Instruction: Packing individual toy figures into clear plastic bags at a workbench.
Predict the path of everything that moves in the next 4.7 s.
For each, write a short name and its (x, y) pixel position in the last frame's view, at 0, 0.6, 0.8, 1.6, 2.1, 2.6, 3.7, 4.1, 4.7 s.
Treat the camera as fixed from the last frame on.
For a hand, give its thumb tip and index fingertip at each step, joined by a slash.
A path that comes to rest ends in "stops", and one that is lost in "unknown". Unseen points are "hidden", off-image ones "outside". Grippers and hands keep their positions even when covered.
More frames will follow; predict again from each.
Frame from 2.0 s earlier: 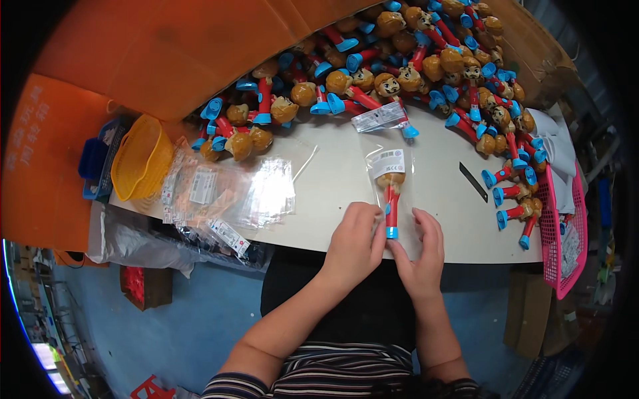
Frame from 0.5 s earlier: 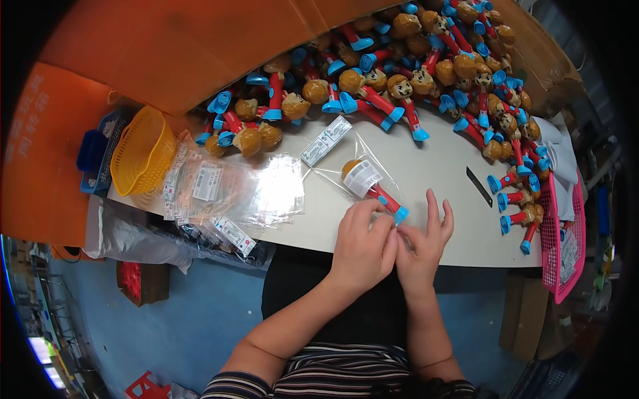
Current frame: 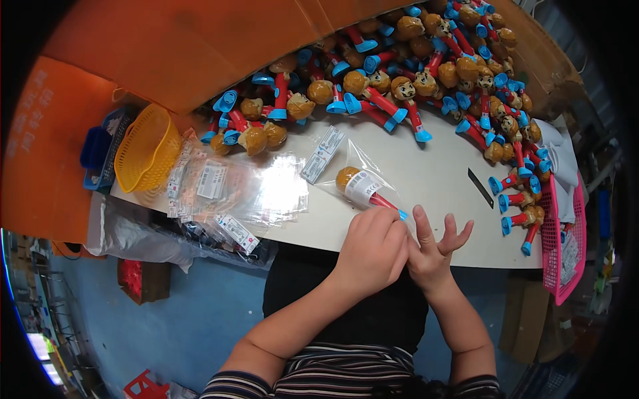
red and blue toy figure: (369, 194) (363, 189) (367, 178) (368, 155) (350, 171) (335, 178) (323, 187) (328, 188) (332, 187)
clear plastic bag with label: (353, 180) (356, 182) (365, 176) (365, 155) (347, 169) (340, 184) (325, 182) (330, 182) (334, 183)
left hand: (402, 239)/(402, 228) (398, 241)/(395, 230) (374, 216)/(360, 196) (372, 172)/(351, 159) (358, 192)/(364, 200) (318, 210)/(314, 213) (374, 248)/(372, 238) (378, 252)/(375, 245) (376, 255)/(374, 246)
right hand: (404, 233)/(407, 229) (401, 227)/(403, 224) (405, 236)/(405, 227) (384, 192)/(389, 185) (375, 207)/(383, 188) (390, 239)/(393, 229) (384, 230)/(378, 235) (383, 234)/(380, 237) (386, 234)/(382, 239)

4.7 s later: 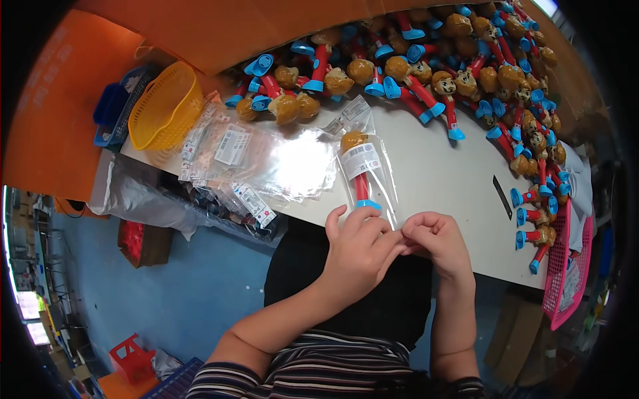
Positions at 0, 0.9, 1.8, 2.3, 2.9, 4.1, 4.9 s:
red and blue toy figure: (359, 170) (363, 168) (370, 177) (374, 173) (379, 173) (358, 169) (358, 170)
clear plastic bag with label: (362, 166) (365, 163) (374, 177) (374, 173) (379, 173) (358, 172) (361, 176)
left hand: (395, 247)/(395, 237) (401, 242)/(401, 237) (303, 252)/(309, 244) (368, 217)/(344, 178) (378, 210)/(366, 183) (342, 208)/(332, 186) (340, 238)/(348, 232)
right hand: (408, 226)/(402, 231) (410, 224)/(406, 228) (421, 239)/(417, 244) (401, 243)/(402, 237) (397, 231)/(404, 217) (393, 237)/(397, 226) (396, 238)/(391, 229)

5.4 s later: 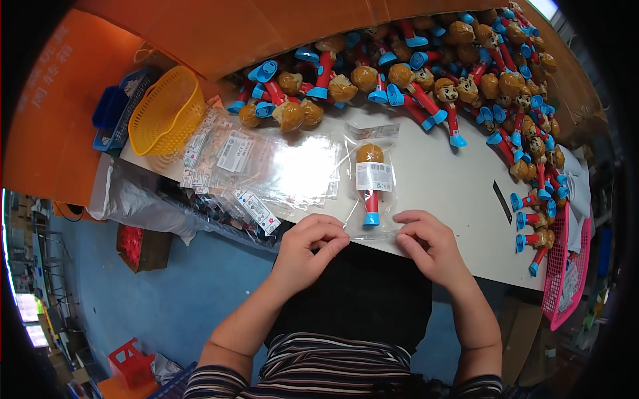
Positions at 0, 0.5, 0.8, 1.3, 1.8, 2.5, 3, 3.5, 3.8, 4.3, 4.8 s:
red and blue toy figure: (370, 184) (379, 193) (379, 189) (380, 192) (383, 190) (386, 195) (379, 217) (189, 260) (181, 218) hidden hidden
clear plastic bag with label: (372, 184) (381, 191) (380, 189) (383, 192) (386, 190) (389, 193) (383, 213) (188, 254) (178, 214) hidden hidden
left hand: (342, 241)/(344, 237) (352, 235)/(342, 228) (349, 208)/(339, 195) (366, 206)/(354, 184) (364, 210)/(351, 189) (369, 238)/(360, 208) (379, 230)/(353, 192) (199, 274)/(176, 235) (183, 221)/(178, 219) (297, 193)/(281, 169) (296, 194)/(296, 181)
right hand: (404, 239)/(403, 237) (402, 240)/(402, 245) (410, 224)/(407, 232) (402, 222)/(399, 227) (411, 219)/(406, 223) (405, 239)/(405, 227) (405, 257)/(404, 243) (404, 266)/(400, 255) (403, 251)/(398, 249) (408, 249)/(402, 247) (371, 218)/(359, 218)

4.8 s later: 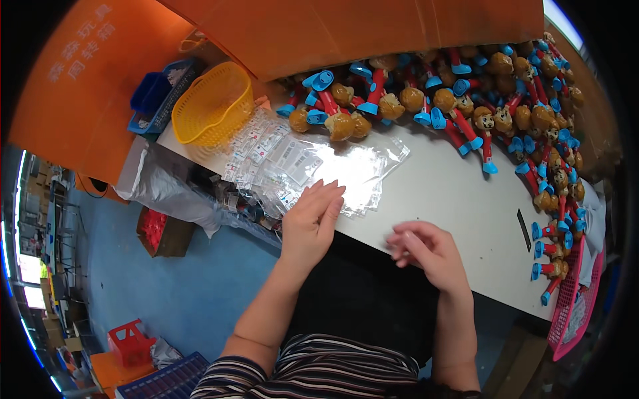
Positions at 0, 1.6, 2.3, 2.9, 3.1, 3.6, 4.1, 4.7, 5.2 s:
red and blue toy figure: (486, 139) (488, 141) (428, 239) (424, 233) (430, 242) (424, 239) (437, 235) (413, 235) (398, 227)
clear plastic bag with label: (307, 172) (352, 177) (361, 175) (366, 175) (370, 180) (373, 179) (388, 184) (372, 194) (366, 200)
left hand: (341, 201)/(342, 189) (382, 215)/(384, 211) (389, 214)/(389, 207) (394, 213)/(396, 209) (395, 219)/(397, 212) (394, 215)/(399, 208) (412, 224)/(419, 214) (405, 233)/(410, 226) (412, 243)/(414, 238)
right hand: (408, 232)/(395, 232) (486, 161)/(497, 158) (443, 255)/(448, 240) (431, 258)/(441, 233) (439, 264)/(444, 242) (434, 268)/(434, 264) (441, 259)/(447, 255) (426, 264)/(441, 240) (415, 265)/(430, 250)

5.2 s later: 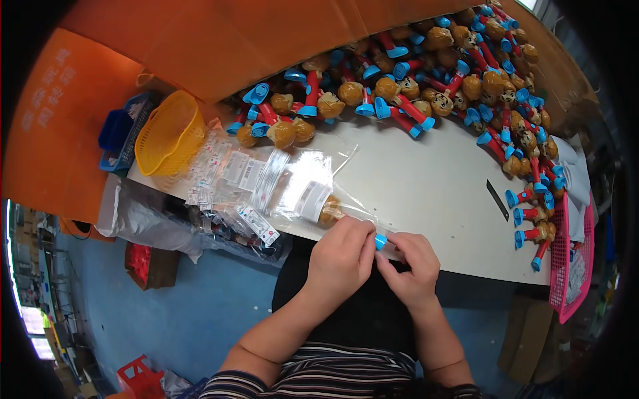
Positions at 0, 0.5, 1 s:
left hand: (370, 235)/(370, 229) (376, 242)/(378, 234) (379, 253)/(380, 244)
right hand: (380, 256)/(392, 239) (387, 244)/(392, 232) (387, 250)/(392, 239)

